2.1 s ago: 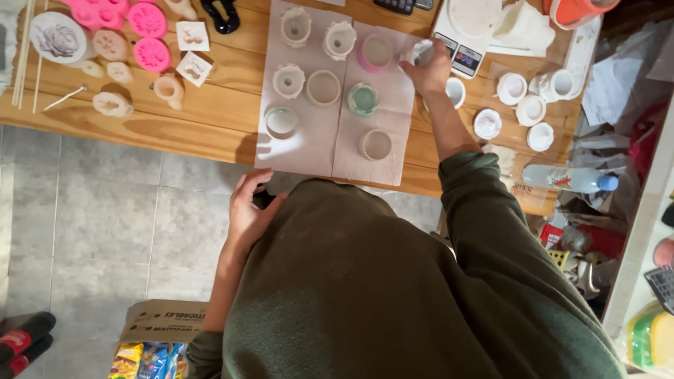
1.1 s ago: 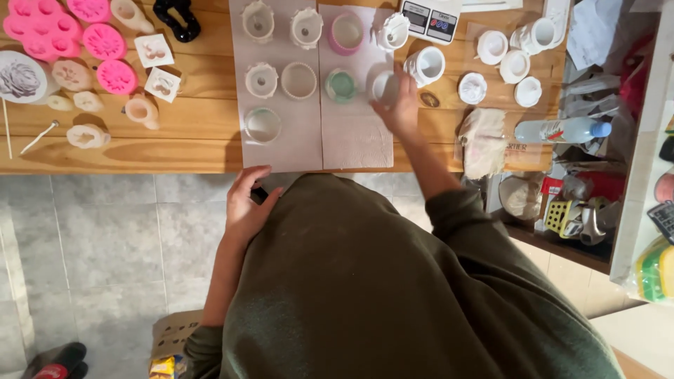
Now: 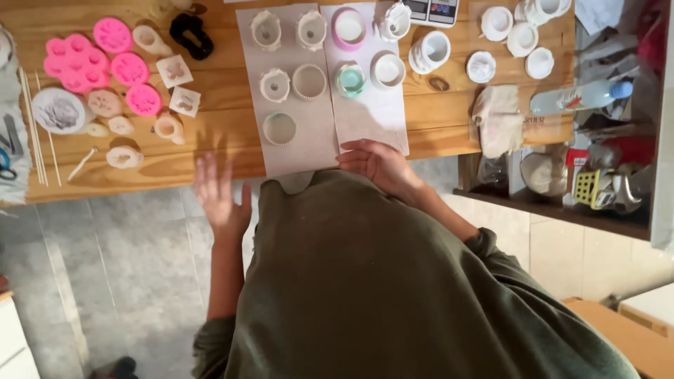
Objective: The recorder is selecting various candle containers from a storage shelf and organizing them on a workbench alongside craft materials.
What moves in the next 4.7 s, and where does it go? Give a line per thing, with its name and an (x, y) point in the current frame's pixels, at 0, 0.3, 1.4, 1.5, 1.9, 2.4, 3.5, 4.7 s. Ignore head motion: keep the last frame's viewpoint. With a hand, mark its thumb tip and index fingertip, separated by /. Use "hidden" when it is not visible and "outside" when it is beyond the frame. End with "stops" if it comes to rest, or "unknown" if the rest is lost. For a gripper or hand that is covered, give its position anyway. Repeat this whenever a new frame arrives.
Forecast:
white ornate jar with center hole: (275, 85) (275, 85) (275, 85) (275, 85) (242, 97) (205, 137) (331, 168) (390, 135)
round white jar with green tint: (279, 128) (279, 128) (279, 128) (279, 128) (272, 140) (258, 99) stops
left hand: (251, 184)/(233, 160) (239, 164)/(211, 144) (269, 129)/(234, 94) (282, 115)/(247, 74) (270, 114)/(243, 85) (244, 155)/(211, 131) (340, 182)/(318, 148) (345, 184)/(326, 154)
right hand: (365, 145)/(344, 146) (356, 154)/(341, 154) (334, 157)/(328, 153) (318, 161)/(313, 147) (283, 159)/(284, 153) (263, 118)/(265, 114) (330, 180)/(329, 152) (372, 146)/(396, 123)

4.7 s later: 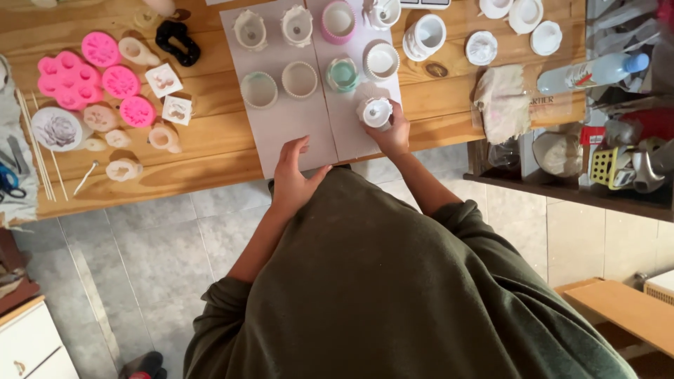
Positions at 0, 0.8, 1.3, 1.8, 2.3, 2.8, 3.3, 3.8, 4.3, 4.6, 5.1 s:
white ornate jar with center hole: (376, 112) (316, 140) (316, 140) hidden hidden hidden hidden hidden hidden hidden hidden
left hand: (331, 167)/(308, 137) (216, 219)/(185, 216) outside outside outside outside outside outside outside outside outside
right hand: (360, 125)/(383, 99) (318, 158)/(325, 118) (115, 330)/(108, 331) outside outside outside outside outside outside outside outside

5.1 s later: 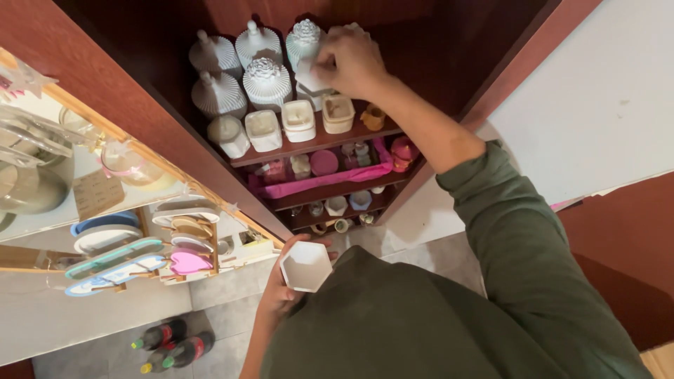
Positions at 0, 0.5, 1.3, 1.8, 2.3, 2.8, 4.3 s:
white hexagonal container: (305, 266) (302, 269) (298, 271) (295, 271) (292, 273) (258, 229) outside
white hexagonal container: (313, 92) (313, 92) (302, 89) (297, 82) (294, 55) (266, 184) outside
white hexagonal lid: (313, 73) (348, 33) (322, 37) stops
left hand: (294, 298)/(307, 234) (290, 299)/(303, 238) (287, 301)/(299, 240) (285, 302)/(296, 239) (286, 306)/(293, 243) (230, 276)/(280, 196) outside/(524, 373)
right hand: (318, 72)/(324, 70) (355, 24)/(362, 24) (323, 71)/(337, 72) (318, 68)/(327, 71) (323, 40)/(327, 39) (325, 127)/(330, 130) (546, 358)/(557, 331)

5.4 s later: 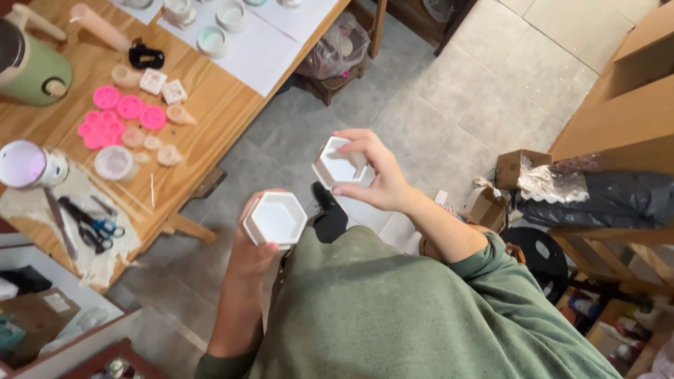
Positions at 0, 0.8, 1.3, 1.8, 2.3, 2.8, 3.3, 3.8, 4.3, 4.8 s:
white hexagonal container: (276, 220) (306, 32) (310, 23) stops
white hexagonal container: (340, 163) (396, 14) (396, 1) outside outside outside outside outside stops
left hand: (278, 251)/(279, 187) (323, 54)/(293, 36) (342, 34)/(310, 9) (355, 15)/outside (356, 26)/outside (304, 61)/(290, 57) (300, 74)/(291, 68) (299, 76)/(291, 66) (299, 71)/(294, 61) (302, 71)/(295, 64)
right hand: (331, 192)/(338, 151) (393, 31)/outside (395, 16)/outside (386, 2)/outside (357, 2)/outside outside (360, 1)/outside outside outside outside

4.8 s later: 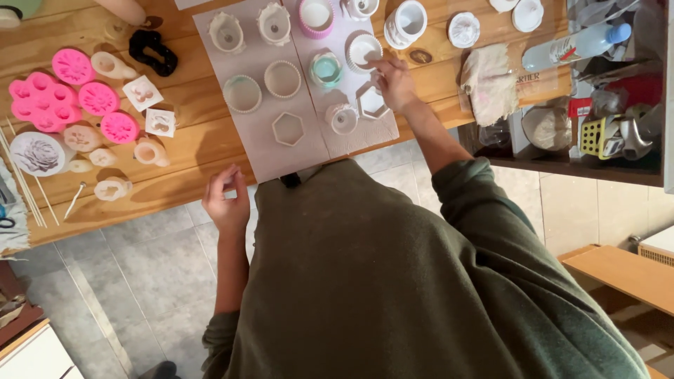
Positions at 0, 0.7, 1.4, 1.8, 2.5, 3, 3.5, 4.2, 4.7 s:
round white ribbed jar: (363, 52) (363, 52) (362, 48) (374, 92) (376, 100) stops
white ornate jar with center hole: (342, 119) (342, 119) (342, 119) (342, 119) (342, 119) (342, 119) (350, 119) (312, 133) (313, 135)
white hexagonal container: (288, 128) (288, 128) (288, 128) (288, 128) (288, 128) (288, 128) (295, 132) (275, 141) (276, 143)
white hexagonal container: (372, 101) (372, 101) (367, 92) (385, 129) (361, 51) (372, 56) stops
left hand: (238, 174)/(234, 167) (239, 175)/(235, 168) (240, 174)/(239, 170) (238, 175)/(237, 171) (231, 185)/(228, 179) (263, 167)/(254, 155) (307, 147)/(283, 116) (289, 156)/(264, 126) (327, 151)/(313, 112)
right hand: (382, 79)/(371, 63) (370, 87)/(377, 58) (372, 115)/(367, 74) (389, 148)/(383, 109) (358, 71)/(367, 26) (355, 143)/(364, 95) (342, 139)/(352, 103) (309, 152)/(309, 113) (369, 120)/(389, 84)

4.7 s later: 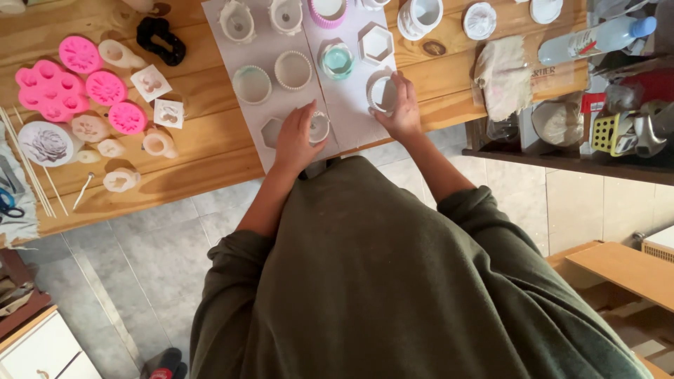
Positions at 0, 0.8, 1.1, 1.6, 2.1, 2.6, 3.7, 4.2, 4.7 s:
round white ribbed jar: (383, 93) (351, 114) (360, 110) (380, 106) (373, 98) stops
white ornate jar with center hole: (315, 126) (318, 130) (327, 124) (356, 124) (355, 123) (355, 120) (336, 100) stops
white hexagonal container: (275, 133) (275, 133) (275, 133) (275, 133) (278, 141) (311, 133) (294, 111) stops
left hand: (328, 142)/(315, 102) (325, 150)/(318, 111) (332, 141)/(328, 104) (358, 140)/(361, 105) (292, 162)/(270, 122) (317, 153)/(306, 116) (279, 228)/(278, 226) (260, 323)/(260, 323) outside
right hand: (371, 112)/(392, 74) (344, 140)/(354, 94) (354, 132)/(368, 91) (376, 128)/(393, 83) (354, 139)/(357, 103) (358, 145)/(361, 97) (386, 192)/(383, 187) (330, 246)/(327, 244) (217, 340)/(214, 341)

